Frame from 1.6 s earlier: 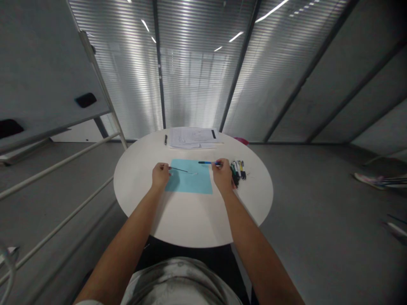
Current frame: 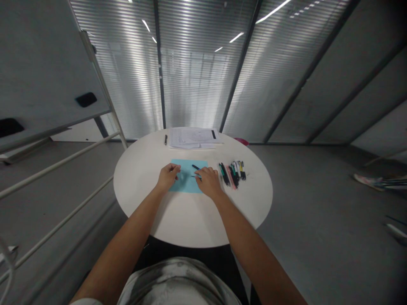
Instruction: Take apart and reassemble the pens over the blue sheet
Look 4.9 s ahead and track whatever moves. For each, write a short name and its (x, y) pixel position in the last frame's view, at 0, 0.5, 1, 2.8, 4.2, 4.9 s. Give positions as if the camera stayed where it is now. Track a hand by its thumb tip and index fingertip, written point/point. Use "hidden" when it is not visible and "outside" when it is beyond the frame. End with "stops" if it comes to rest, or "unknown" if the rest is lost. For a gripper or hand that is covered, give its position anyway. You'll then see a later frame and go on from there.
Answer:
left hand: (181, 166)/(179, 170) (186, 170)/(184, 175) (180, 176)/(182, 174) (168, 175)/(169, 171) stops
right hand: (196, 176)/(195, 174) (191, 176)/(191, 177) (199, 174)/(199, 174) (213, 172)/(210, 174) (207, 170)/(206, 167) (197, 175)/(192, 172)

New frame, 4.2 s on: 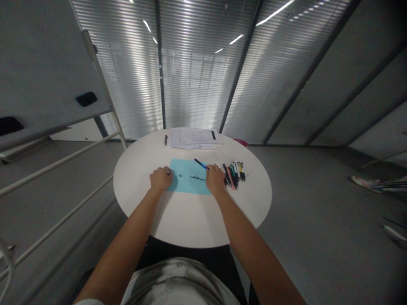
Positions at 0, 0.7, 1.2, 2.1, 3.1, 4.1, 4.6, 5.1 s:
blue pen barrel with black grip: (202, 164) (194, 173) (193, 175) (193, 175) (197, 170) stops
left hand: (170, 174)/(170, 172) (170, 174)/(170, 172) (170, 174)/(170, 171) (171, 174)/(171, 172) (170, 171)/(172, 169) (188, 172)/(188, 171) (185, 168)/(184, 166) (185, 169)/(185, 167)
right hand: (208, 170)/(207, 168) (197, 175)/(193, 172) (197, 177)/(194, 175) (196, 177)/(193, 174) (200, 172)/(197, 170) (194, 175)/(192, 173) stops

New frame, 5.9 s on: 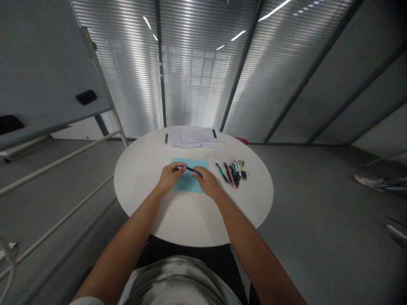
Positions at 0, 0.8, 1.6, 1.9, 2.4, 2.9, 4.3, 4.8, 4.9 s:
blue pen barrel with black grip: (195, 171) (193, 170) (203, 171) (202, 173) (200, 175) (201, 169) (198, 170) (196, 173) (196, 173)
thin ink refill: (197, 177) (197, 177) (197, 177) (197, 177) (198, 178) (197, 170) (189, 173) (190, 170) (190, 169)
left hand: (185, 168)/(186, 166) (186, 169)/(185, 165) (177, 168)/(179, 165) (177, 168)/(179, 166) (177, 168)/(178, 166) (177, 168)/(178, 166) (192, 173)/(191, 177) stops
right hand: (194, 173)/(192, 170) (195, 172)/(192, 173) (203, 176)/(204, 175) (202, 177)/(204, 177) (200, 178)/(204, 178) (201, 173)/(203, 172) (194, 172)/(193, 174) (192, 175)/(191, 178) (192, 175)/(191, 179)

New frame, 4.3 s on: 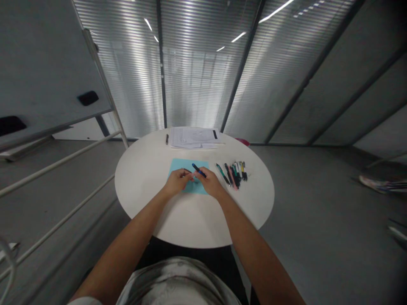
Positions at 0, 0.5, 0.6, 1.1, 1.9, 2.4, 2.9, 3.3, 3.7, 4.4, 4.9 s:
thin ink refill: (190, 174) (192, 171) (191, 170) (176, 163) (178, 163) (185, 165) (188, 168) hidden hidden hidden hidden
left hand: (193, 174)/(192, 178) (193, 174)/(191, 178) (193, 173)/(190, 177) (179, 160)/(176, 163) (180, 161)/(176, 164) (189, 169)/(188, 169) (189, 171)/(189, 168) (188, 169)/(189, 167) (189, 170)/(189, 167) (178, 167)/(178, 165) (189, 175)/(188, 170)
right hand: (196, 173)/(194, 175) (194, 176)/(192, 179) (193, 176)/(192, 180) (195, 175)/(189, 171) (194, 177)/(189, 170) (195, 176)/(192, 173) (194, 176)/(191, 174) (194, 176)/(191, 176) (195, 176)/(192, 176) (196, 182)/(199, 182) (198, 172)/(197, 171)

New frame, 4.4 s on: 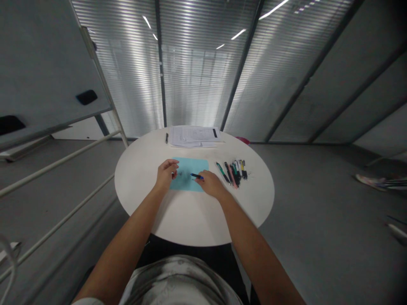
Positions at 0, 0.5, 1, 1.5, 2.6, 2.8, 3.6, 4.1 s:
left hand: (177, 166)/(177, 163) (188, 173)/(187, 168) (192, 174)/(192, 173) (189, 169)/(187, 169) (185, 165)/(185, 165) (185, 165)/(185, 166) (187, 167)/(187, 168) (189, 168)/(187, 168)
right hand: (195, 180)/(198, 180) (197, 170)/(196, 169) (193, 173)/(192, 174) (194, 174)/(192, 172) stops

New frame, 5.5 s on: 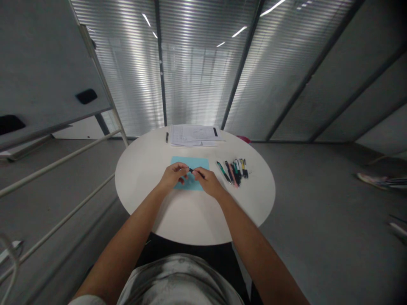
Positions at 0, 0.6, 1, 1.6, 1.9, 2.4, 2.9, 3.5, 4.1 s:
left hand: (189, 170)/(187, 169) (186, 169)/(186, 164) (177, 173)/(179, 168) (181, 174)/(182, 173) (185, 168)/(184, 167) (187, 168)/(185, 168) stops

